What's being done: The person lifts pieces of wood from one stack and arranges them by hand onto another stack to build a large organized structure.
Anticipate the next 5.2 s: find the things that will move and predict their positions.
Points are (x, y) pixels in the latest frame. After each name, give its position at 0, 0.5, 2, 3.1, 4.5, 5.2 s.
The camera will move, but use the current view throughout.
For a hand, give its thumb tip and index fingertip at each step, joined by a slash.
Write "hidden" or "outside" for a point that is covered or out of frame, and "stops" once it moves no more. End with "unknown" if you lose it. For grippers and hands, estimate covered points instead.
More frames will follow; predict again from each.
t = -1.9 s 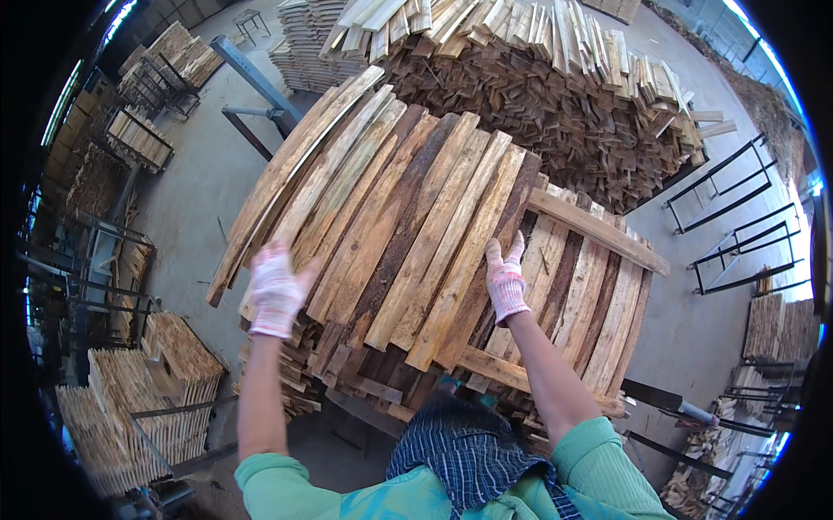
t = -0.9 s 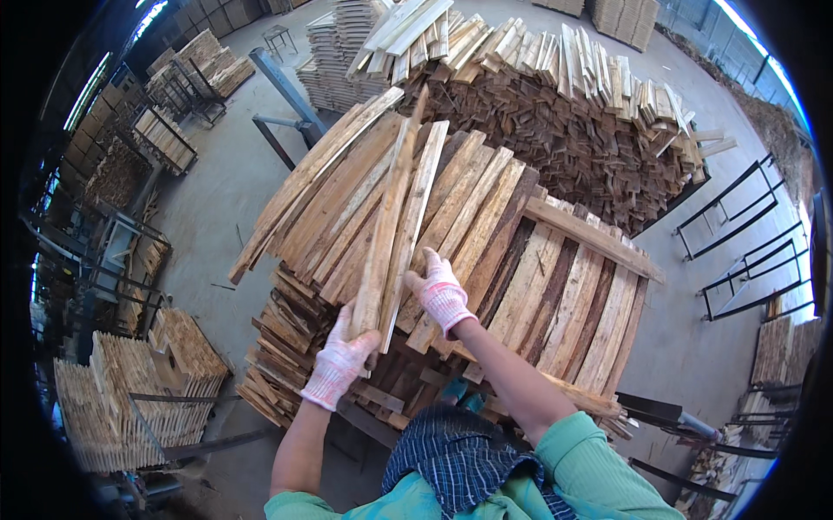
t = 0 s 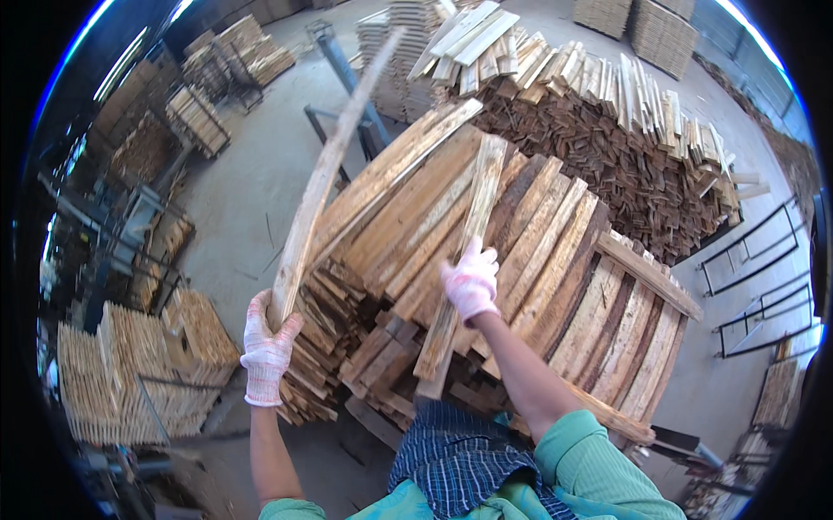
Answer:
long curved wooden slat: (325, 169) (404, 168) (403, 151) (411, 199) (553, 265) (553, 265)
weathered wooden slat with dark end: (466, 253) (499, 248) (512, 259) (512, 259) (494, 267) (419, 241)
pale wooden slat: (463, 273) (506, 268) (626, 341) (602, 299) (626, 363) (557, 200)
left hand: (293, 319)/(271, 295) (347, 268)/(340, 222) (397, 172)/(401, 146) (409, 205)/(410, 176) (543, 248)/(530, 212) (425, 208)/(404, 194)
right hand: (445, 265)/(474, 241) (485, 271)/(503, 237) (675, 337)/(672, 363) (603, 321)/(621, 290) (632, 342)/(660, 322) (553, 221)/(554, 180)

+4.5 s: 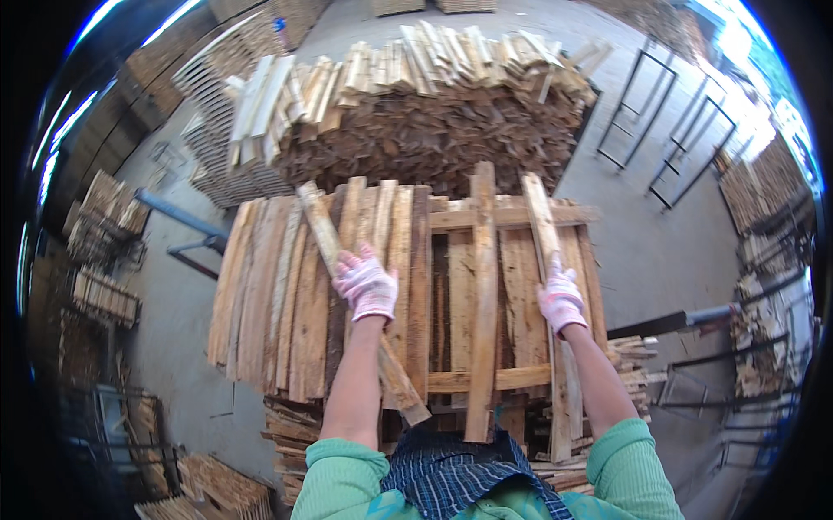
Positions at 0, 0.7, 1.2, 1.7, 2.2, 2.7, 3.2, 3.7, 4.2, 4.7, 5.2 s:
weathered wooden slat with dark end: (362, 305) (281, 327) (287, 433) (321, 402) (337, 417) (346, 416) (333, 432) (292, 346) (313, 338) (310, 353) (321, 358)
pale wooden slat: (557, 305) (383, 212) (341, 199) (340, 196) (350, 198) (342, 199) (348, 199) stops
left hand: (394, 263)/(362, 240) (258, 303)/(249, 294) (262, 421)/(265, 417) (299, 401)/(298, 396) (309, 404)/(308, 400) (326, 408)/(317, 402) (282, 416)/(300, 413) (248, 361)/(255, 359) (233, 348)/(228, 359) (231, 355)/(230, 361) (202, 334)/(190, 331)
right hand: (544, 288)/(562, 252) (379, 239)/(362, 201) (332, 216)/(310, 199) (334, 211)/(311, 198) (330, 213)/(311, 201) (327, 215)/(306, 202) (370, 285)/(360, 269) (353, 401)/(333, 365) (372, 366)/(345, 344) (364, 367)/(341, 354) (384, 221)/(372, 198)

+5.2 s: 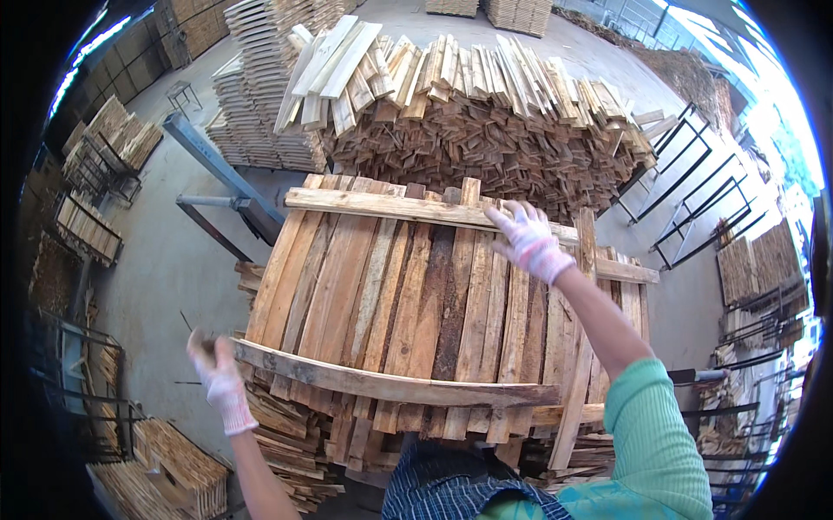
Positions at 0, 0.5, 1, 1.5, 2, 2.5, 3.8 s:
long curved wooden slat: (582, 341) (582, 341) (599, 319) (403, 292) (324, 206) (324, 206) hidden
weathered wooden slat with dark end: (377, 383) (408, 383) (408, 383) (408, 383) (408, 383) hidden hidden
left hand: (218, 340)/(198, 331) (257, 275)/(251, 274) (256, 270)/(254, 273) (249, 267)/(237, 251) (574, 461)/(591, 444) (587, 485)/(587, 477) (557, 434)/(549, 430)
right hand: (490, 245)/(481, 216) (527, 258)/(527, 225) (589, 302)/(614, 270) (406, 267)/(443, 242) (630, 418)/(644, 401) (575, 492)/(571, 493) (596, 422)/(597, 429)

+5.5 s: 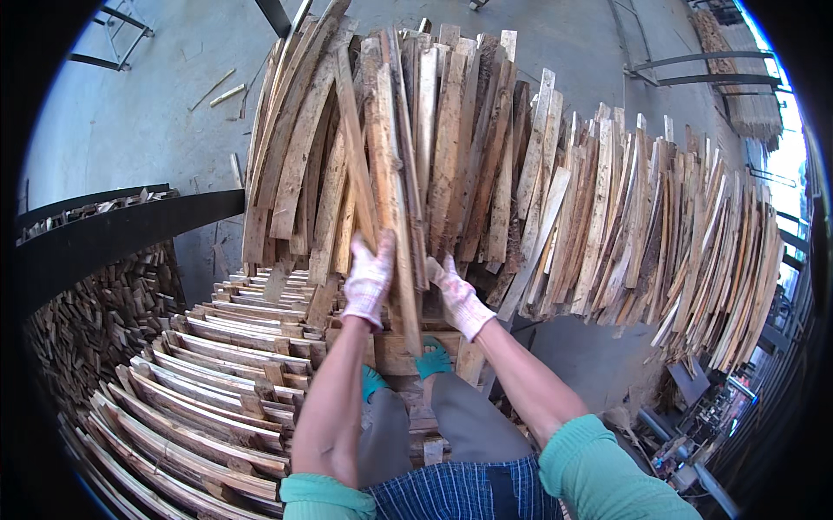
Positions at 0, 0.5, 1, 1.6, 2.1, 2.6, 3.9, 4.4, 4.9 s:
bundle of wooden slats: (391, 195) (372, 195) (410, 328) (450, 388) (642, 513) hidden hidden hidden hidden
left hand: (382, 233)/(349, 237) (392, 247)/(351, 240) (427, 403)/(388, 390) (442, 377)/(413, 384) outside unknown
right hand: (427, 271)/(438, 244) (434, 284)/(413, 261) (461, 373)/(456, 337) (462, 362)/(462, 341) outside/(690, 466) unknown

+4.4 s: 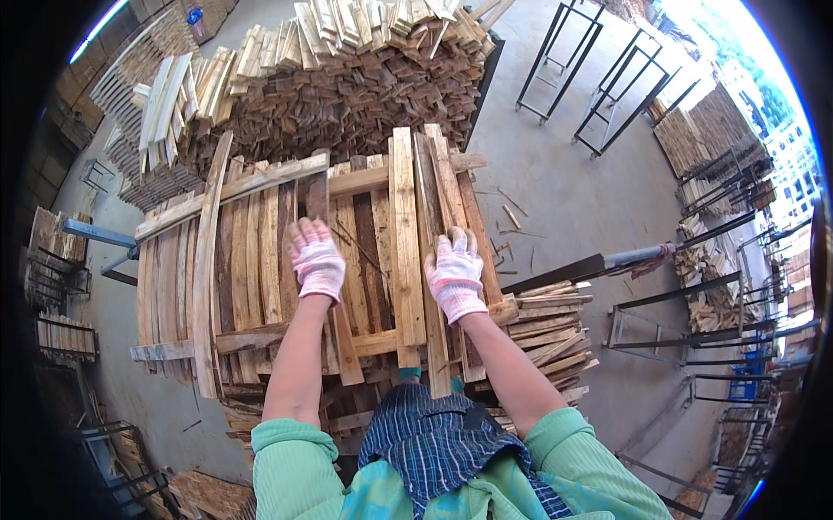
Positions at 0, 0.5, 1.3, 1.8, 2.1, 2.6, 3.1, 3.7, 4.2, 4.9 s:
bundle of wooden slats: (419, 253) (424, 255) (445, 246) (355, 247) (331, 259) (328, 262) (377, 258) (346, 266) stops
left hand: (328, 244)/(313, 219) (402, 242)/(367, 217) (444, 252)/(392, 229) (330, 260)/(305, 232) (259, 265)/(231, 249) (251, 265)/(222, 234) (353, 249)/(344, 234) (334, 280)/(322, 241) (420, 276)/(436, 242) (514, 339)/(507, 329)
right hand: (429, 258)/(440, 237) (434, 249)/(459, 213) (472, 215)/(490, 177) (442, 235)/(455, 192) (396, 238)/(418, 206) (347, 245)/(357, 210) (387, 250)/(403, 217) (382, 269)/(384, 243) (479, 288)/(480, 290) (499, 375)/(493, 377)

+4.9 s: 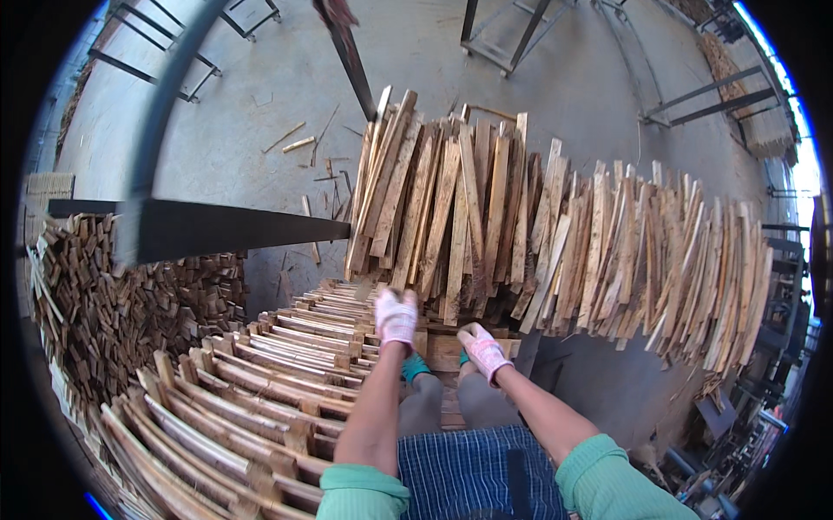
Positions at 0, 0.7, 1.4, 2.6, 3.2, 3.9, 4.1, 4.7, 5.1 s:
bundle of wooden slats: (384, 182) (389, 186) (423, 195) (492, 336) (517, 370) hidden hidden outside outside
left hand: (412, 289)/(392, 290) (358, 244)/(343, 246) (427, 247)/(418, 249) (480, 314)/(474, 324) (545, 387)/(495, 344) unknown
right hand: (461, 332)/(462, 331) (368, 217)/(402, 212) (432, 226)/(460, 220) (498, 313)/(511, 312) (556, 369)/(564, 331) unknown

